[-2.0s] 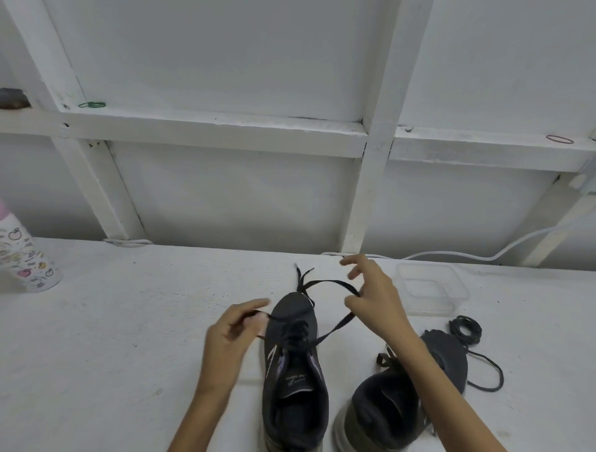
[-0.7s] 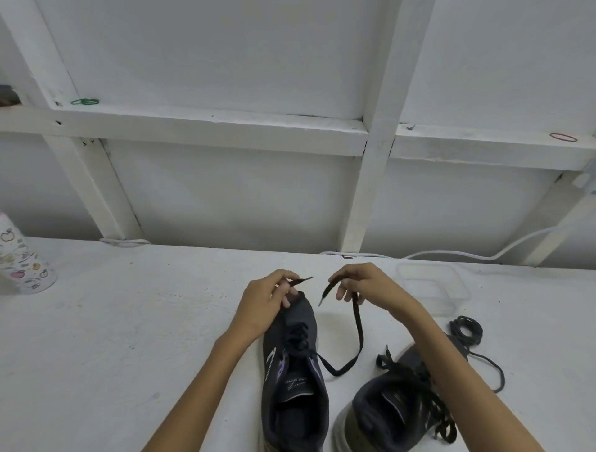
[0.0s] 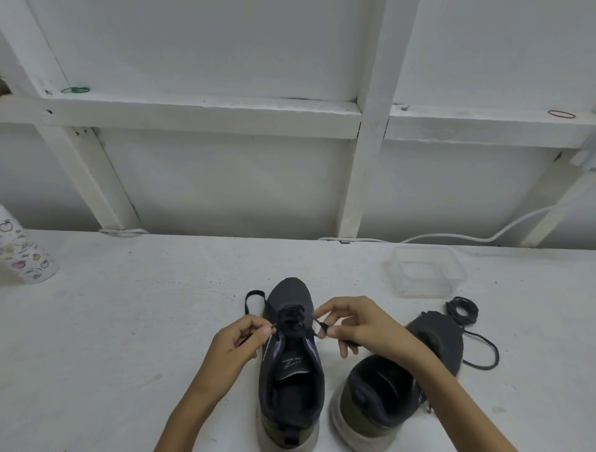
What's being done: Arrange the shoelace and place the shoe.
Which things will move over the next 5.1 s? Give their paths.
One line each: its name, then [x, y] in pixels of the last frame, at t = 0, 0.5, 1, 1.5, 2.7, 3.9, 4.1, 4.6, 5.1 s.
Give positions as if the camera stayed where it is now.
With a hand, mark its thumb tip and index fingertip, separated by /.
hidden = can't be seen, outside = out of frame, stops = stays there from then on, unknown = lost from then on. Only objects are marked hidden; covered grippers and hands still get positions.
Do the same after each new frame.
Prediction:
left hand: [270, 328]/[277, 335] [317, 353]/[310, 345] [314, 356]/[312, 350] [306, 364]/[313, 355] [283, 333]/[287, 330] [276, 348]/[282, 345] [278, 345]/[281, 346] [277, 334]/[285, 339] [284, 341]/[282, 340]
right hand: [330, 329]/[317, 321] [317, 343]/[316, 344] [318, 346]/[317, 349] [314, 344]/[316, 347] [287, 336]/[288, 335] [286, 353]/[285, 348] [284, 353]/[282, 351] [286, 347]/[282, 348] [285, 352]/[283, 349]

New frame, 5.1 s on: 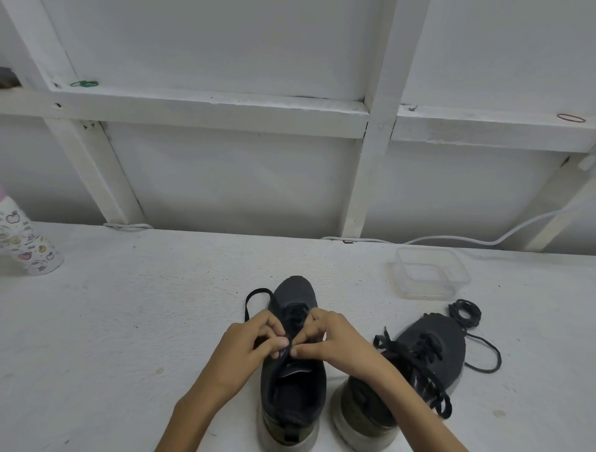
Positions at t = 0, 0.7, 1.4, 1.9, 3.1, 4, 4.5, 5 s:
black shoelace: [292, 319] [292, 320] [297, 326] [290, 314] [297, 307] [307, 323] [309, 254] [306, 257]
left hand: [287, 338]/[284, 337] [281, 347]/[287, 343] [288, 353]/[291, 339] [294, 330]/[298, 331] [317, 343]/[316, 327] [315, 335]/[315, 326] [315, 339]/[313, 335] [254, 298]/[259, 299]
right hand: [287, 350]/[285, 347] [281, 355]/[283, 350] [307, 342]/[308, 340] [293, 324]/[290, 323] [298, 265]/[299, 268] [289, 314]/[303, 316] [308, 212]/[310, 216] [334, 235]/[341, 232]

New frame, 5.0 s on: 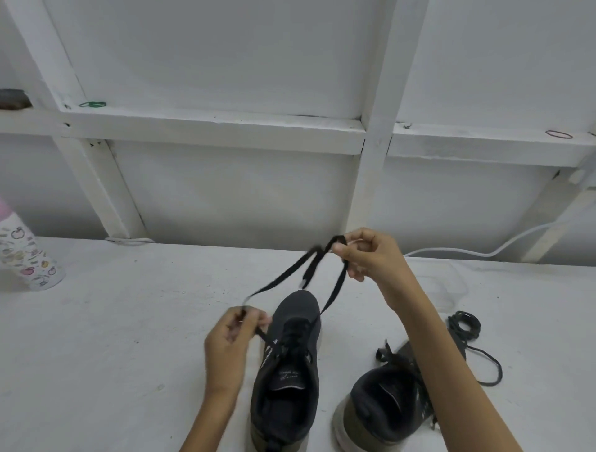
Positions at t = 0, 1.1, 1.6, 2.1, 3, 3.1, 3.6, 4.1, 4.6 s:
black shoelace: [307, 270] [298, 333] [295, 337] [301, 340] [296, 336] [296, 336] [298, 334] [295, 334] [294, 338]
black sneaker: [287, 371] [299, 369] stops
left hand: [256, 311]/[261, 313] [293, 331]/[289, 335] [278, 330]/[278, 336] [297, 334]/[292, 328] [283, 329]/[285, 341] [282, 329]/[285, 339] [294, 342]/[293, 340] [294, 344]/[291, 351] [284, 330]/[281, 350]
right hand: [334, 248]/[341, 246] [305, 318]/[305, 320] [311, 325]/[313, 329] [299, 328]/[303, 329] [309, 327]/[316, 337] [311, 325]/[318, 337] [301, 337]/[308, 342] [295, 339]/[305, 346] [300, 334]/[315, 344]

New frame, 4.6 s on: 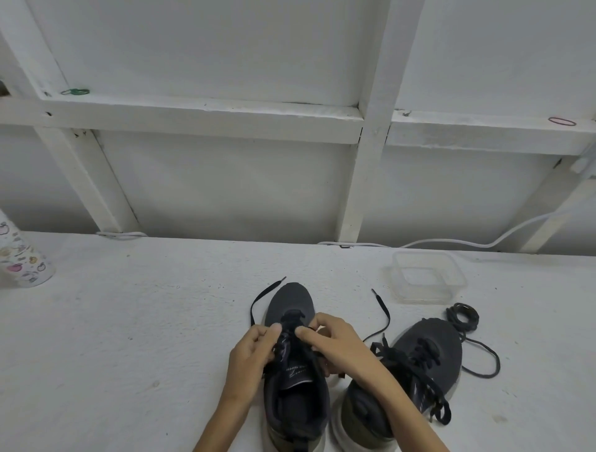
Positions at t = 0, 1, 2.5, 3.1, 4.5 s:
black shoelace: [291, 334] [295, 338] [295, 338] [297, 344] [301, 289]
left hand: [280, 325]/[277, 346] [286, 344]/[292, 344] [285, 331]/[283, 352] [263, 330]/[269, 335] [333, 361]/[306, 310]
right hand: [296, 330]/[311, 339] [305, 338]/[320, 345] [304, 335]/[321, 349] [310, 327]/[329, 334] [294, 264]/[315, 265]

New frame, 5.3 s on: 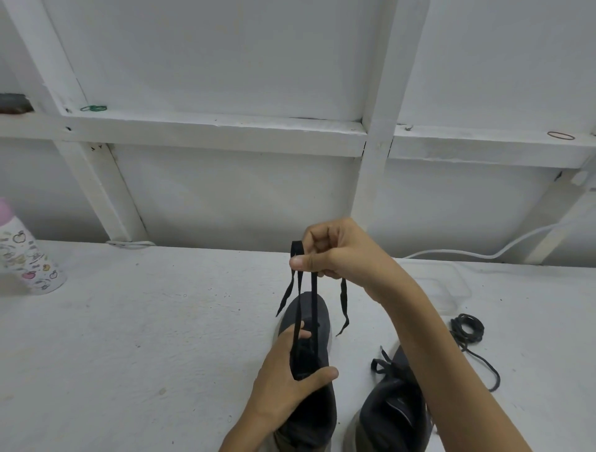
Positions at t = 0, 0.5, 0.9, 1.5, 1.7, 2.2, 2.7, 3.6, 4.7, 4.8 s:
black shoelace: [305, 284] [305, 294] [312, 272] [314, 263] [314, 264] [313, 268] [328, 252] [309, 277] [307, 354] [308, 355]
left hand: [341, 369]/[313, 322] [300, 249]/[310, 261] [332, 213]/[335, 235] [322, 204]/[321, 231] [321, 215]/[319, 239] [292, 233]/[310, 240] [287, 207]/[291, 225] [236, 237]/[240, 242] [290, 353]/[290, 357] [284, 358]/[281, 366]
right hand: [289, 265]/[315, 261] [314, 264]/[304, 243] [314, 207]/[304, 193] [313, 223]/[323, 212] [315, 223]/[325, 218] [319, 243]/[320, 253] [336, 222]/[334, 235] [367, 265]/[358, 259] [337, 349]/[334, 352] [346, 352]/[344, 356]

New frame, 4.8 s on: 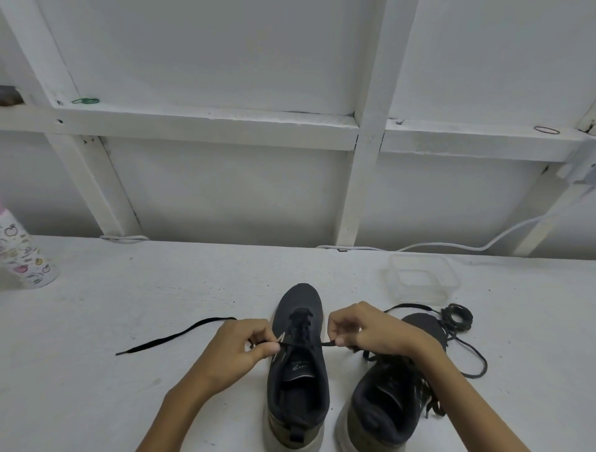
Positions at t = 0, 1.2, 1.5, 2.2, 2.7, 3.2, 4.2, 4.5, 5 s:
black shoelace: [301, 343] [306, 320] [306, 316] [300, 314] [299, 317] [307, 326] [299, 330] [301, 345] [300, 348]
left hand: [278, 346]/[274, 353] [288, 285]/[295, 299] [295, 300]/[304, 287] [291, 302]/[300, 278] [296, 310]/[298, 298] [301, 320]/[307, 320] [284, 323]/[286, 314] [240, 341]/[245, 331] [233, 366]/[239, 358]
right hand: [338, 340]/[336, 343] [319, 287]/[314, 300] [313, 297]/[307, 289] [306, 314]/[313, 300] [307, 313]/[308, 302] [312, 307]/[310, 300] [313, 327]/[306, 320] [358, 347]/[350, 349] [360, 357]/[353, 359]

